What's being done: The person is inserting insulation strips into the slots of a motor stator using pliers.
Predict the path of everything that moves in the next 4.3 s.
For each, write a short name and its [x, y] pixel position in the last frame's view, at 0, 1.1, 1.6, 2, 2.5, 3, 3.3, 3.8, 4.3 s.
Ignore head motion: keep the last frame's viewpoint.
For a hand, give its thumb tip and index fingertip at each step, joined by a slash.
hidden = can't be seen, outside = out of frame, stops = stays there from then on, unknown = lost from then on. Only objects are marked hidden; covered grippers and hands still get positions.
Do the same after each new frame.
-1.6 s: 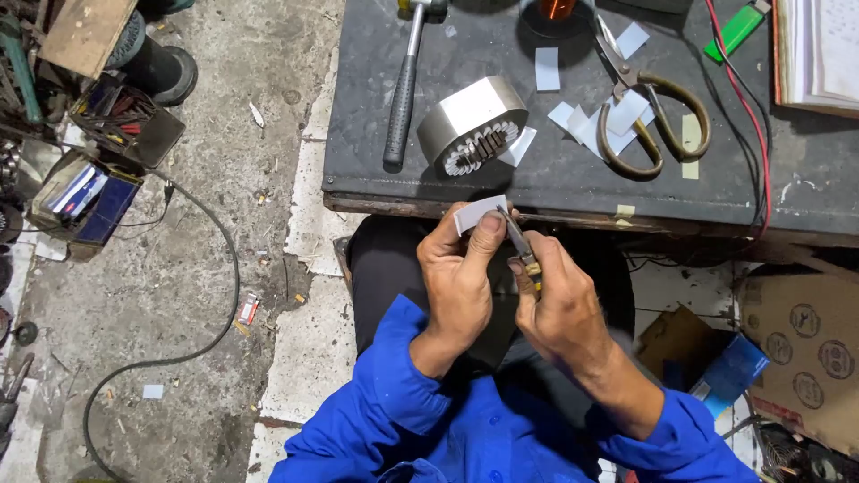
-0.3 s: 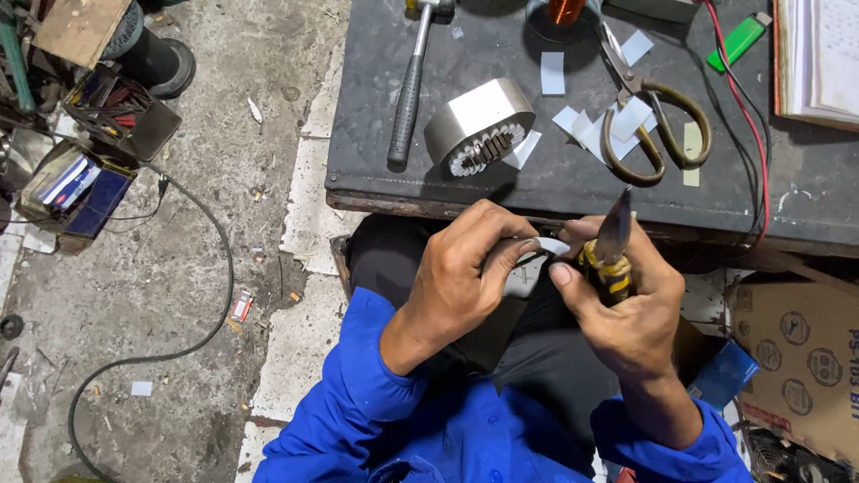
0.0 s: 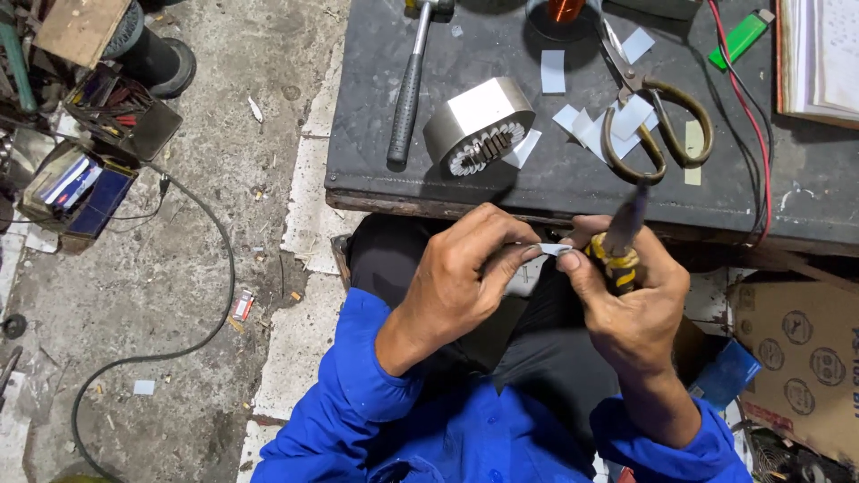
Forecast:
yellow-handled long-nose pliers: [619, 252] [573, 244] [569, 257] [571, 258] [569, 261] [562, 266] [567, 264] [562, 267] [561, 270]
pale insulation strip: [553, 248] [486, 215] [488, 221] [495, 226] [495, 223] [497, 227] [504, 226] [502, 227] [514, 224]
left hand: [536, 242]/[542, 235] [513, 225]/[518, 219] [512, 227]/[507, 225] [516, 232]/[518, 222] [514, 235]/[517, 234] [513, 237]/[512, 243] [519, 239]/[519, 239] [515, 238]/[516, 245] [521, 239]/[520, 251]
right hand: [568, 249]/[584, 222] [597, 249]/[573, 205] [595, 278]/[567, 239] [580, 262]/[564, 243] [588, 273]/[568, 247] [588, 283]/[557, 250] [589, 282]/[565, 253] [588, 284]/[560, 255] [555, 274]/[549, 257]

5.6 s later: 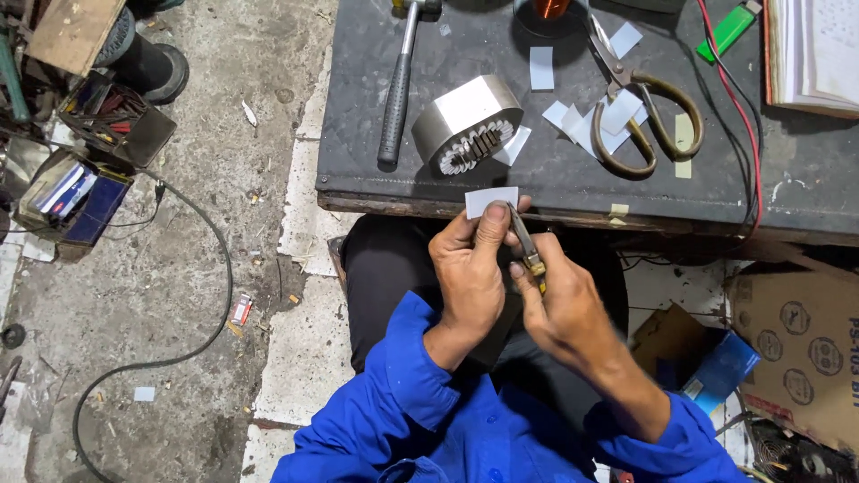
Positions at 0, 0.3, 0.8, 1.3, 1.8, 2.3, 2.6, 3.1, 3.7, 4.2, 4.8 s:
yellow-handled long-nose pliers: [530, 252] [641, 199] [664, 128] stops
pale insulation strip: [491, 200] [472, 197] [504, 215] [522, 234] [501, 211] [495, 232] [492, 244] [500, 254] [498, 250] [494, 242] [503, 247]
left hand: [505, 206]/[518, 219] [480, 202]/[497, 201] [507, 217]/[516, 260] [522, 236]/[519, 236] [504, 227]/[486, 180] [507, 251]/[497, 216] [506, 259]/[495, 229] [507, 262]/[495, 245] [501, 249]/[485, 237] [500, 247]/[489, 222] [490, 245]/[484, 229]
right hand: [510, 265]/[513, 250] [607, 205]/[633, 177] [548, 213]/[538, 203] [540, 222]/[535, 224] [508, 226]/[500, 212] [501, 247]/[489, 237] [503, 253]/[496, 252] [504, 260]/[497, 253] [504, 255]/[489, 247] [497, 263]/[501, 232] [497, 256]/[498, 223]

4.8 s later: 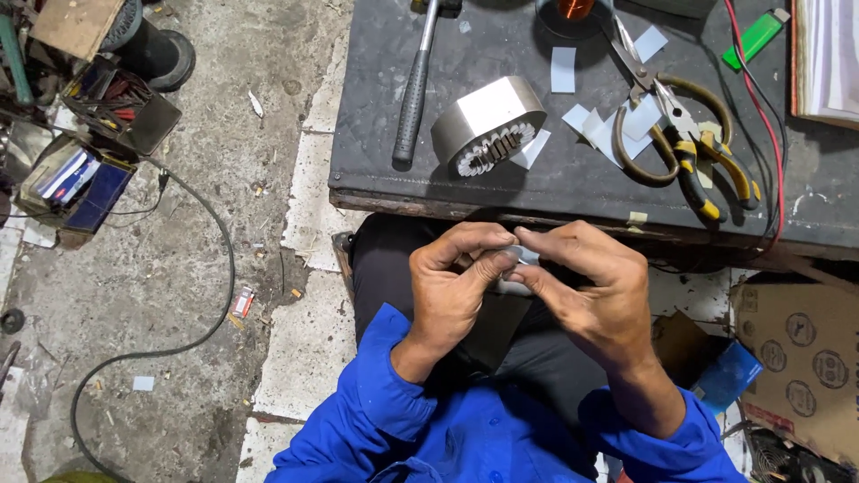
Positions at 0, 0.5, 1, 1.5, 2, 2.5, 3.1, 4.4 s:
pale insulation strip: [522, 255] [521, 217] [511, 163] [506, 159] [504, 157] [502, 159] [498, 168] [505, 157]
left hand: [508, 252]/[502, 236] [501, 228]/[486, 186] [475, 128]/[475, 104] [470, 113]/[469, 101] [467, 114]/[469, 104] [476, 126]/[471, 106] [475, 133]/[471, 112] [485, 136]/[474, 114]
right hand: [515, 263]/[518, 230] [524, 230]/[531, 204] [507, 169]/[510, 173] [503, 153]/[506, 159] [508, 154]/[505, 162] [498, 173]/[505, 185] [496, 179]/[504, 187] [507, 161]/[502, 170]

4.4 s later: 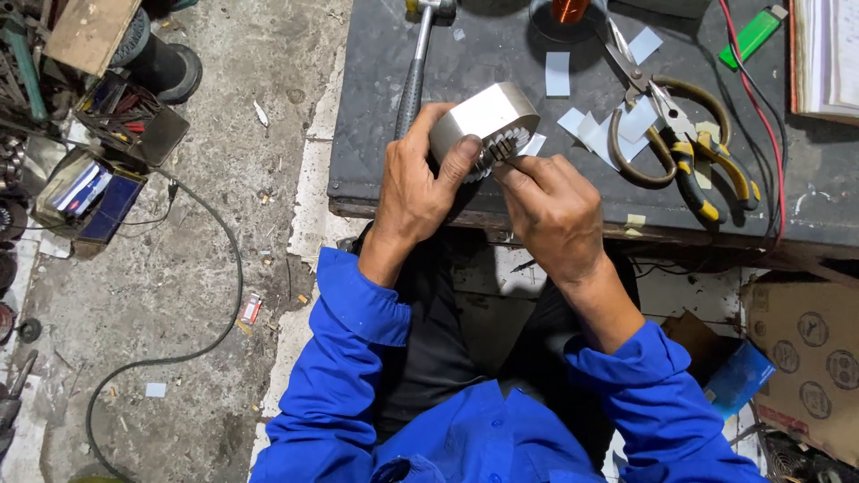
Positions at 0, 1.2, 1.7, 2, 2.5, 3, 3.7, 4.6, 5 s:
pale insulation strip: [587, 129] hidden [537, 210] [522, 232] [512, 243] [508, 237] [510, 238] [524, 237] [530, 239]
left hand: [475, 143]/[465, 121] [456, 159]/[455, 108] [497, 212]/[496, 171] [515, 227]/[510, 211] [526, 231]/[530, 225] [518, 223]/[524, 218] [512, 216]/[516, 216] [522, 220]/[524, 217] [530, 227]/[536, 231]
right hand: [501, 167]/[496, 175] [595, 127]/[598, 96] [566, 215]/[564, 220] [554, 235]/[552, 215] [546, 241]/[533, 236] [531, 240]/[527, 230] [526, 240]/[520, 236] [538, 238]/[535, 232] [548, 239]/[541, 233]

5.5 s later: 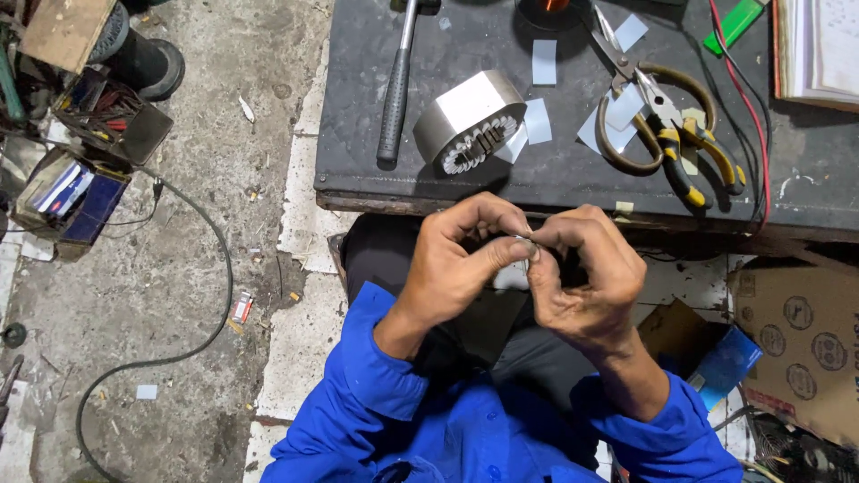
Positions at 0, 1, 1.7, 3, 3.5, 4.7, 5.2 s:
pale insulation strip: [523, 240] [524, 237] [514, 227] [513, 239] [511, 245] [500, 238] [497, 238]
left hand: [530, 246]/[523, 228] [527, 230]/[526, 217] [516, 218]/[522, 208] [513, 220]/[516, 226] [522, 225]/[521, 231] [522, 235]/[518, 231] [519, 234]/[515, 231]

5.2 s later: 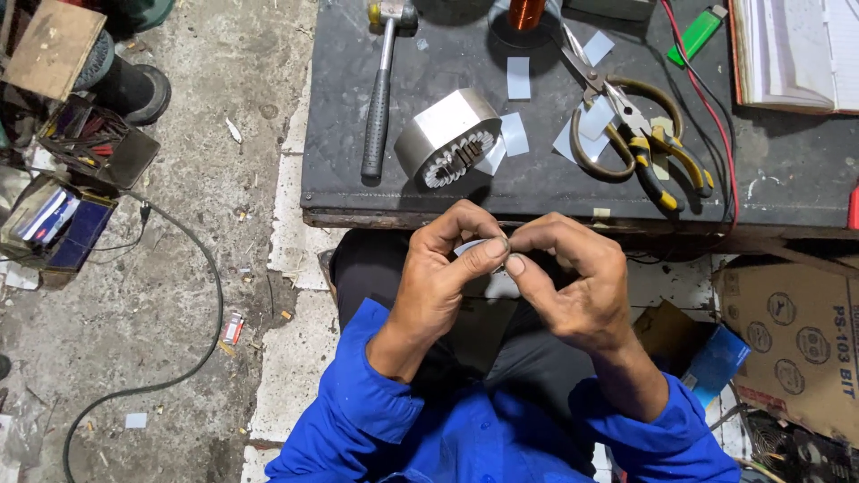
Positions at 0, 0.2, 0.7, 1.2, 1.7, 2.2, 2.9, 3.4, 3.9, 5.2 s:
yellow-handled long-nose pliers: [644, 133] [644, 133] [644, 133] [646, 134] [666, 134] [719, 191] [586, 240] [581, 237] [583, 250] [585, 255]
pale insulation strip: [479, 247] [495, 252] [484, 244] [452, 212] [458, 214] [462, 211] [474, 218] [481, 225] [486, 231] [496, 233]
left hand: [500, 242]/[497, 239] [503, 249]/[501, 243] [507, 248]/[507, 239] [466, 211]/[471, 195] [475, 212]/[483, 212] [477, 207]/[483, 201] [494, 217]/[500, 213] [503, 226]/[504, 221] [509, 229]/[508, 235] [518, 237]/[519, 234]
right hand: [512, 254]/[506, 248] [514, 250]/[506, 253] [515, 249]/[507, 252] [635, 168]/[674, 128] [669, 161]/[681, 113] [672, 192]/[675, 171] [626, 239]/[574, 198] [604, 224]/[574, 200] [623, 256]/[588, 235] [613, 255]/[586, 236]

